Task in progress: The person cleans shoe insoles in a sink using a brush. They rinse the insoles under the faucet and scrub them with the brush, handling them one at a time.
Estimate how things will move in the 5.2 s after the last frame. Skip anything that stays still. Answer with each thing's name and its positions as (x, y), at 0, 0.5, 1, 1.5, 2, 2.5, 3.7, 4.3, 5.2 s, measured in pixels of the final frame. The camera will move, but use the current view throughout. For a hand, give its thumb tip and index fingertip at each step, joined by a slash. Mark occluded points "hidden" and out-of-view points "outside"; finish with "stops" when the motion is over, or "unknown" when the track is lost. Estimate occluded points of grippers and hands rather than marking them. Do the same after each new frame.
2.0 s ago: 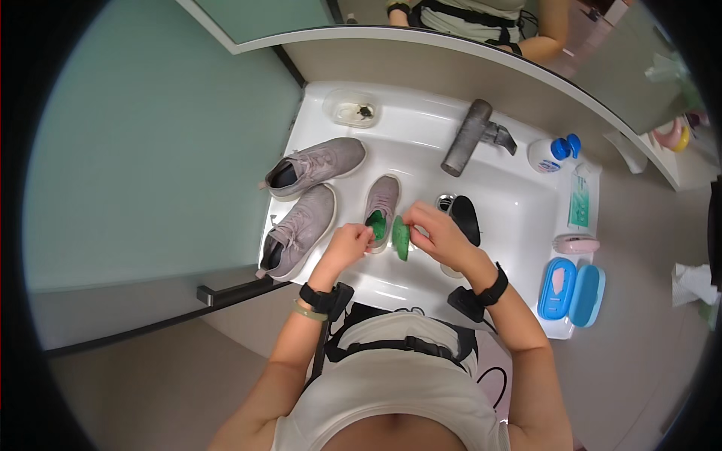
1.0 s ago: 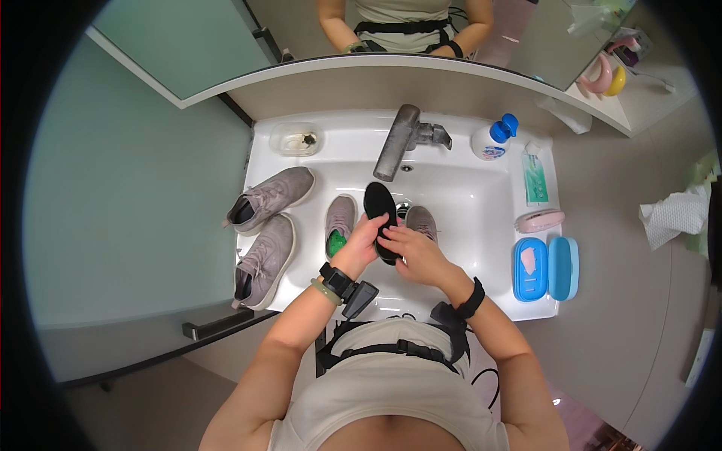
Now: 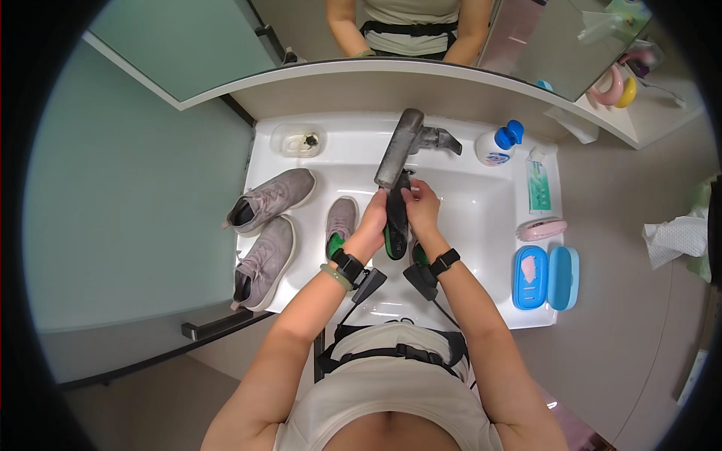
black insole with green underside: (398, 216) (405, 203) (391, 230) (402, 208) (401, 230) (389, 234) (366, 237) (352, 236) (363, 226)
black insole with green underside: (393, 223) (382, 204) (377, 232) (388, 214) (395, 223) (379, 229) (348, 232) (330, 234) (343, 222)
pink scrubbing brush: (541, 229) (541, 229) (541, 229) (541, 229) (541, 229) (538, 232) (396, 208) (387, 200) (396, 198)
left hand: (382, 189)/(397, 187) (380, 186)/(386, 182) (379, 206)/(384, 201) (392, 204)/(392, 186) (391, 225)/(392, 203) (377, 230)/(379, 214) (354, 234)/(350, 220) (339, 235)/(336, 222) (352, 223)/(347, 211)
right hand: (403, 187)/(412, 181) (418, 187)/(424, 185) (388, 197)/(398, 195) (438, 179)/(448, 162) (480, 199)/(481, 188) (538, 228)/(537, 223) (401, 184)/(392, 177) (399, 162)/(388, 164) (408, 167)/(402, 160)

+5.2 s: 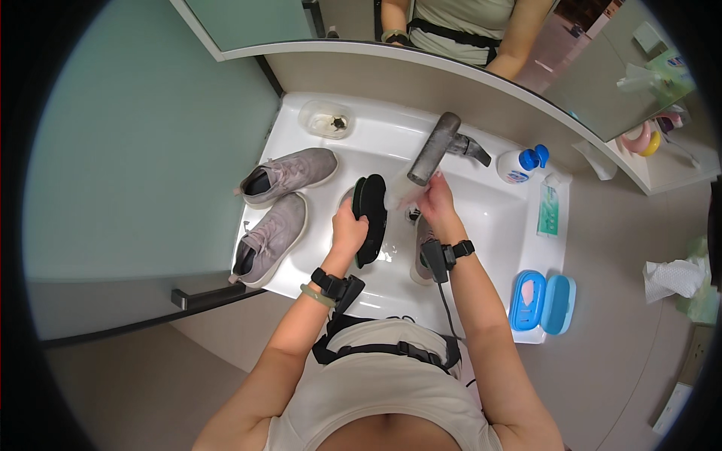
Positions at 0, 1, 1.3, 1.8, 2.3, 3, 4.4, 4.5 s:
black insole with green underside: (373, 219) (408, 232) (436, 240) (458, 242) (483, 226) (473, 262) hidden hidden
black insole with green underside: (360, 211) (400, 218) (423, 224) (441, 229) (433, 225) (452, 263) (459, 271) (458, 272)
pink scrubbing brush: (412, 196) (489, 228) (540, 248) stops
left hand: (364, 213)/(360, 201) (402, 223)/(402, 209) (431, 232)/(436, 217) (453, 230)/(457, 220) (429, 216)/(434, 203) (459, 237)/(466, 232) (456, 223)/(477, 234) (453, 221)/(476, 232)
right hand: (428, 167)/(422, 160) (479, 223)/(484, 213) (531, 238)/(535, 228) (480, 238)/(490, 229) (497, 224)/(502, 223) (480, 246)/(479, 244) (467, 218)/(462, 203) (465, 219)/(458, 207)

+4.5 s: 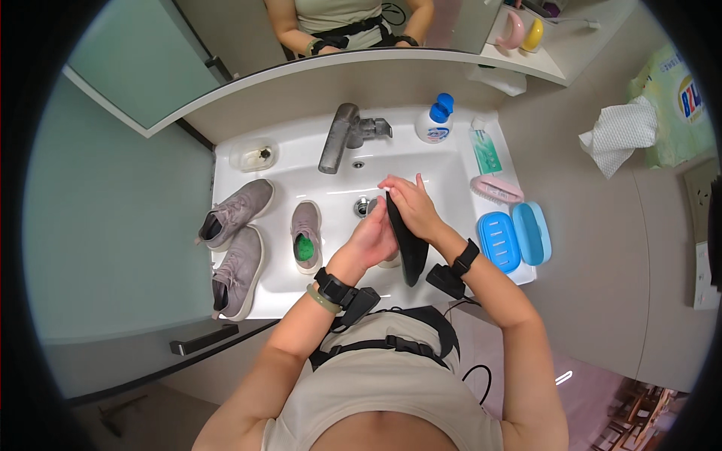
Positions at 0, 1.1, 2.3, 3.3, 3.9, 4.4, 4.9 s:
black insole with green underside: hidden (407, 189) (408, 197) hidden (409, 193) (397, 202) (392, 207)
black insole with green underside: (408, 239) (386, 221) (386, 220) (393, 229) (388, 211) (382, 227) hidden
small pink soap bar: hidden (381, 172) hidden hidden hidden (424, 203) hidden
left hand: (383, 193)/(412, 196) (352, 178)/(383, 175) (364, 184)/(388, 184) (369, 180)/(406, 187) (373, 185)/(391, 188) (369, 178)/(396, 180) (372, 184)/(395, 184)
right hand: (395, 188)/(386, 181) (366, 205)/(365, 175) (375, 209)/(361, 189) (383, 169)/(385, 166) (408, 179)/(402, 179) (404, 175)/(394, 172) (384, 190)/(381, 168)

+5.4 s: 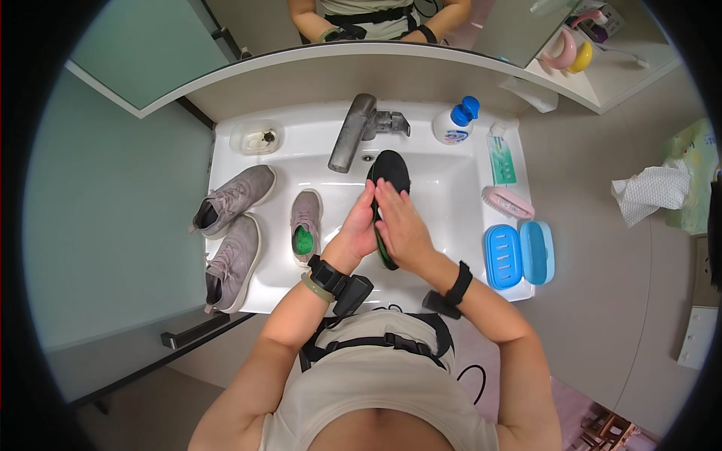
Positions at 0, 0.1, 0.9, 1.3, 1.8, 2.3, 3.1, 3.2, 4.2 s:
black insole with green underside: (390, 205) (402, 225) (402, 215) (403, 227) (394, 218) (399, 232) (395, 244) (395, 243) (379, 203)
left hand: (369, 178)/(399, 179) (386, 187)/(415, 193) (382, 184)/(410, 191) (383, 191)/(411, 196) (380, 182)/(415, 189) (398, 191)/(419, 193) (395, 197)/(417, 205) (396, 199)/(416, 205) (362, 178)/(394, 177)
right hand: (384, 215)/(384, 182) (405, 172)/(407, 150) (395, 213)/(392, 182) (393, 217)/(384, 193) (393, 220)/(379, 192) (392, 214)/(381, 199) (401, 182)/(398, 166) (403, 179)/(399, 165) (388, 255)/(378, 251)

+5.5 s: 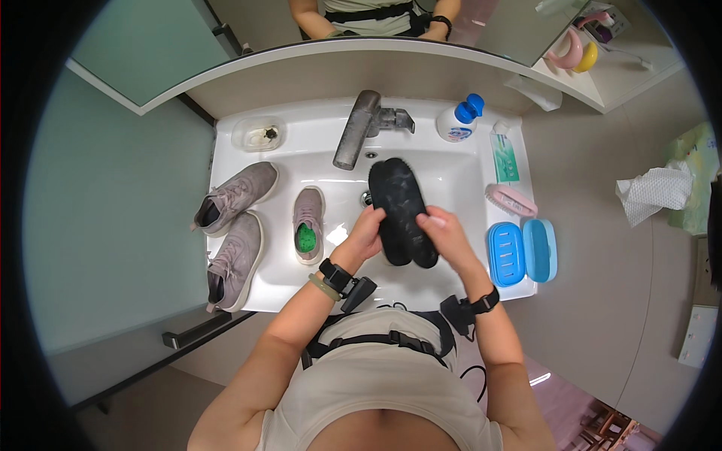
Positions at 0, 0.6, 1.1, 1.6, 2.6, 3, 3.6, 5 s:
black insole with green underside: (411, 211) hidden hidden (422, 198) (413, 204) (426, 204) (388, 227) (388, 227)
black insole with green underside: (388, 216) (403, 235) (402, 235) (415, 231) (417, 221) (421, 226) (406, 225) (399, 222)
pink scrubbing brush: (512, 200) (512, 200) (512, 200) (512, 200) (512, 200) (512, 200) (510, 196) (413, 197)
small pink soap bar: (435, 222) hidden hidden hidden (506, 254) stops
left hand: (390, 199)/(406, 196) (393, 197)/(419, 203) (399, 205)/(415, 203) (410, 203)/(423, 204) (407, 211)/(412, 181) (424, 214)/(418, 188) (398, 208)/(397, 197) (389, 200)/(398, 193)
right hand: (421, 212)/(417, 213) (398, 187)/(400, 170) (407, 189)/(410, 179) (498, 233)/(502, 225) (421, 195)/(424, 189) (436, 194)/(436, 192) (511, 191)/(517, 189) (418, 181)/(411, 184)

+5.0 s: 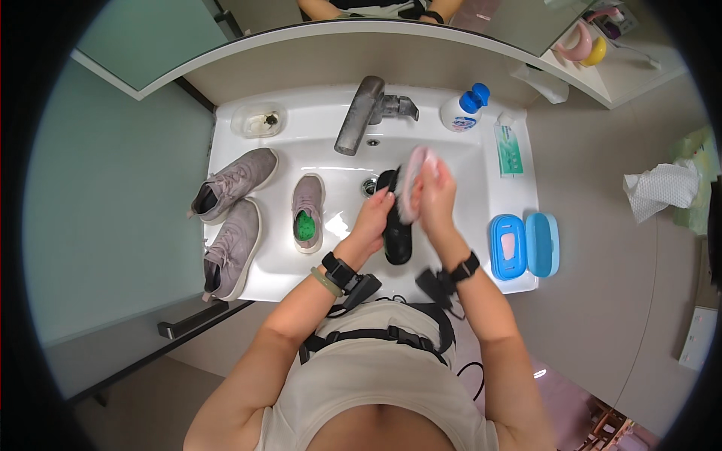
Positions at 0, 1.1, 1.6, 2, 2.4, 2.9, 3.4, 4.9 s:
black insole with green underside: (399, 211) (400, 207) (399, 214) (400, 210) (392, 215) (392, 220) (389, 215) (386, 187)
pink scrubbing brush: (415, 185) (414, 194) (418, 185) (423, 185) (412, 197) (396, 202) (402, 187) (392, 217)
left hand: (390, 189)/(400, 182) (392, 194)/(396, 183) (393, 198)/(399, 184) (389, 201)/(397, 183) (390, 207)/(399, 185) (383, 177)/(402, 182) (379, 180)/(395, 181) (372, 165)/(387, 166)
right hand: (420, 170)/(413, 173) (427, 175)/(420, 174) (430, 169)/(422, 174) (433, 170)/(425, 167) (431, 174)/(422, 169) (415, 178)/(407, 172) (421, 161)/(410, 165) (404, 200)/(395, 193)

